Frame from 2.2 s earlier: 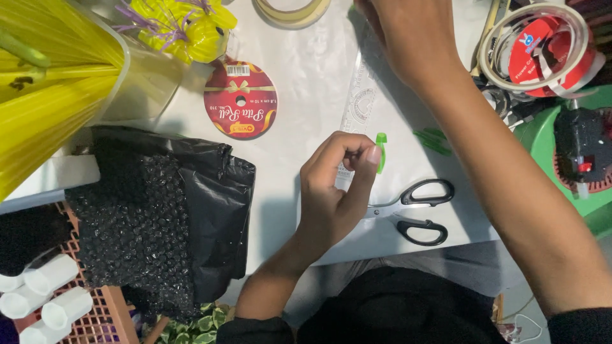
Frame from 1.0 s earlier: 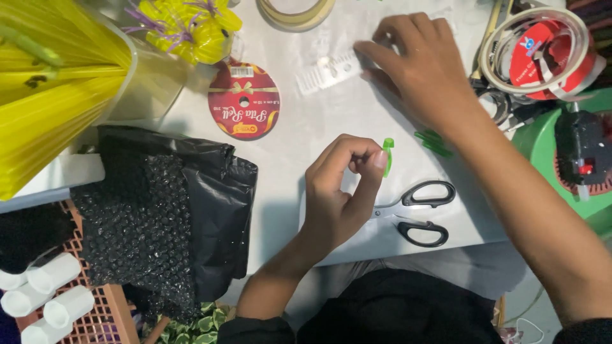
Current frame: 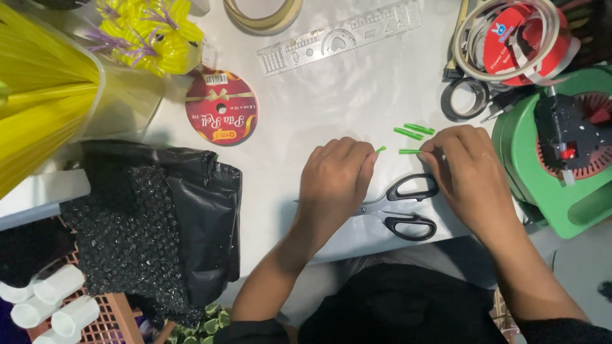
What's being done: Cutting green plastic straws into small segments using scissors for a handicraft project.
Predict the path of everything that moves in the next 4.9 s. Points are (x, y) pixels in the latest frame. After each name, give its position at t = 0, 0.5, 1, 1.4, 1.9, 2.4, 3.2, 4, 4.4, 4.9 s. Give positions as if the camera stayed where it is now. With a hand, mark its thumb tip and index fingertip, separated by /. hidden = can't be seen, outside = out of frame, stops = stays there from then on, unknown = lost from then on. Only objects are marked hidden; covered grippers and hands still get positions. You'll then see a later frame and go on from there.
green straw segment: (379, 151) (387, 150) (379, 142) (334, 134) stops
green straw segment: (408, 134) (408, 134) (406, 134) (351, 135) (327, 135) stops
green straw segment: (410, 152) (413, 162) (413, 162) (413, 162) (413, 162) (413, 162) (391, 151) (355, 131) (359, 141) (322, 127)
green straw segment: (419, 129) (419, 129) (419, 129) (417, 129) (416, 129) (414, 129) hidden (389, 110) (376, 114) (364, 116)
left hand: (370, 154)/(366, 162) (377, 154)/(371, 162) (370, 145)/(369, 148) (327, 131)/(324, 136) (316, 129)/(315, 123) (339, 139)/(338, 132) (325, 131)/(334, 112) (342, 136)/(343, 139) (340, 138)/(347, 134) (312, 129)/(312, 123)
right hand: (427, 153)/(430, 150) (420, 157)/(415, 150) (417, 138)/(418, 134) (369, 129)/(363, 129) (403, 121)/(390, 111) (432, 126)/(427, 121) (403, 150)/(400, 134) (385, 130)/(375, 119) (367, 137)/(362, 127) (359, 125)/(354, 111)

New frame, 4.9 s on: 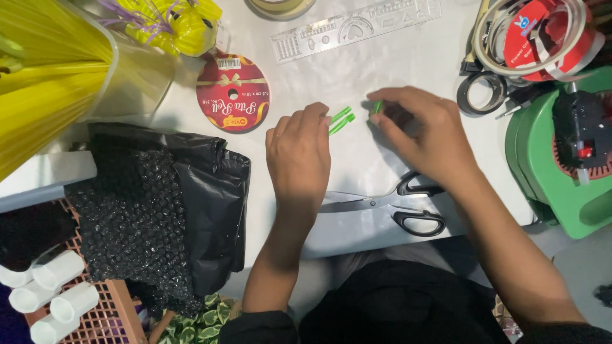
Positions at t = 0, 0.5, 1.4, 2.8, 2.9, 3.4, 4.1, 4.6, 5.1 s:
green straw segment: (378, 107) (398, 116) (436, 133) (385, 123) (387, 125) (386, 121) (392, 134) (403, 152) (395, 147)
left hand: (326, 118)/(325, 113) (322, 115)/(319, 108) (388, 144)/(388, 128) (370, 129)/(376, 124) (371, 130)/(378, 124) (375, 132)/(379, 121) (382, 142)/(386, 135) (401, 166)/(400, 146) (390, 153)/(393, 151)
right hand: (374, 116)/(370, 100) (386, 118)/(383, 104) (453, 134)/(454, 127) (422, 286)/(420, 278) (397, 272)/(388, 263) (382, 247)/(384, 233) (407, 290)/(392, 274) (411, 142)/(413, 136) (404, 144)/(400, 146)

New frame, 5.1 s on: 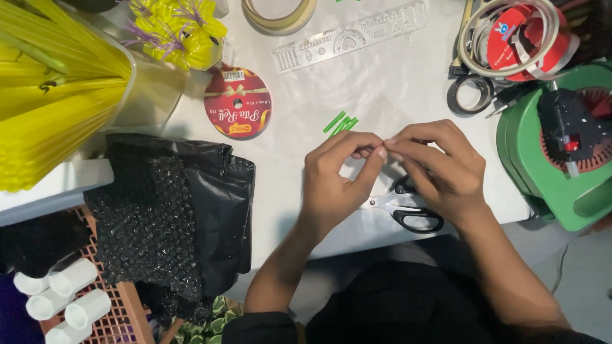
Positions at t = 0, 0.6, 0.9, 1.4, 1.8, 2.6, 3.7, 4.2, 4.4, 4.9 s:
black-handled scissors: (379, 202) (379, 202) (379, 202) (379, 202) (379, 202) (435, 232) (413, 200) stops
green straw segment: (385, 146) (399, 151) (397, 148) (394, 145) (387, 150) (374, 139) (402, 153) stops
left hand: (382, 151)/(384, 150) (393, 161)/(396, 152) (391, 162)/(394, 155) (385, 157)/(388, 157) (383, 162)/(382, 163) (373, 152)/(370, 161) (400, 166)/(397, 169) (400, 167)/(398, 171) (401, 167)/(397, 173) (400, 169)/(397, 177)
right hand: (394, 143)/(391, 144) (406, 149)/(405, 143) (406, 143)/(404, 144) (399, 154)/(398, 155) (400, 162)/(399, 157) (474, 270)/(474, 230) (416, 239)/(403, 244) (412, 240)/(398, 242) stops

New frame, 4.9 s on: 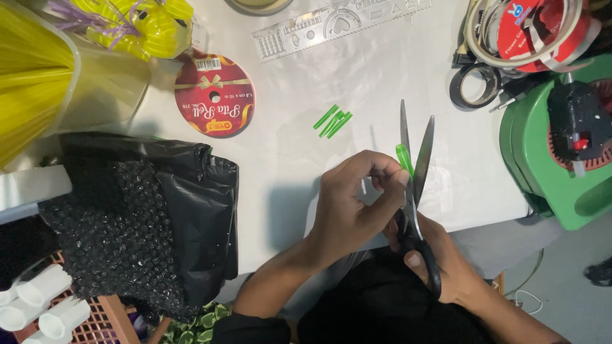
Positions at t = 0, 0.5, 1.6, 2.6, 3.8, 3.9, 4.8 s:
green straw segment: (404, 160) (405, 163) (401, 165) (405, 177) (402, 191) (402, 192) (404, 196)
left hand: (402, 177)/(398, 186) (401, 179)/(398, 188) (396, 172)/(393, 185) (397, 183)/(392, 193) (397, 197)/(393, 198) (397, 196)/(393, 198) (399, 201)/(394, 204)
right hand: (409, 252)/(397, 249) (413, 255)/(401, 251) (409, 250)/(402, 247) (417, 256)/(409, 248) (422, 259)/(413, 252) (422, 258)/(415, 252) (420, 257)/(418, 249)

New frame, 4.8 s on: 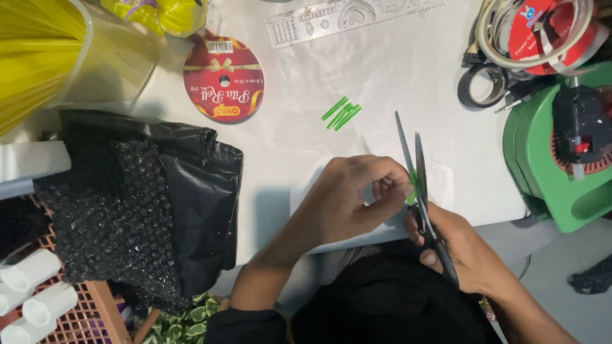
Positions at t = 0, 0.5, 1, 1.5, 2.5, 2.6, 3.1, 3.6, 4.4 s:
black-handled scissors: (422, 208) (420, 206) (419, 197) (427, 232) (435, 215) (435, 214) stops
green straw segment: (413, 186) (411, 188) (413, 182) (399, 160) (410, 198) stops
left hand: (408, 191)/(402, 194) (405, 192)/(399, 194) (407, 173)/(404, 180) (392, 158)/(392, 167) (411, 192)/(412, 195) (411, 192)/(409, 197) (410, 190)/(408, 197) (410, 187)/(408, 195) (409, 185)/(404, 197)
right hand: (423, 249)/(419, 243) (422, 247)/(416, 241) (408, 240)/(409, 235) (445, 264)/(419, 269) (462, 260)/(441, 260) (460, 259)/(439, 260) (457, 259)/(438, 258) (451, 254)/(442, 259) (449, 252)/(443, 259)

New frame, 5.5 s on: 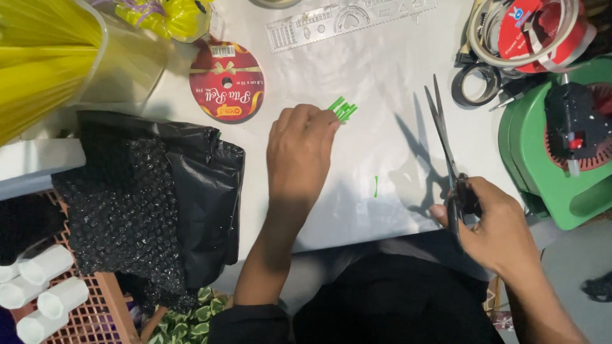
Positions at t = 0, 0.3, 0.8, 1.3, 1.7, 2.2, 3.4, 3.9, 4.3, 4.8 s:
black-handled scissors: (451, 172) (451, 167) (459, 172) (458, 172) (458, 174) (462, 168) (440, 157) (441, 158) (436, 154) (431, 147)
left hand: (332, 124)/(333, 125) (353, 131)/(354, 121) (381, 199)/(383, 176) (375, 187)/(383, 183) (357, 200)/(370, 193) (249, 325)/(248, 324) (268, 335)/(265, 336) unknown
right hand: (436, 208)/(460, 210) (434, 202)/(468, 208) (441, 208)/(463, 196) (439, 210)/(462, 196) (437, 210)/(465, 203) (443, 206)/(463, 190) (430, 197)/(477, 171) (427, 194)/(477, 171) (431, 191)/(481, 169) (438, 185)/(479, 158)

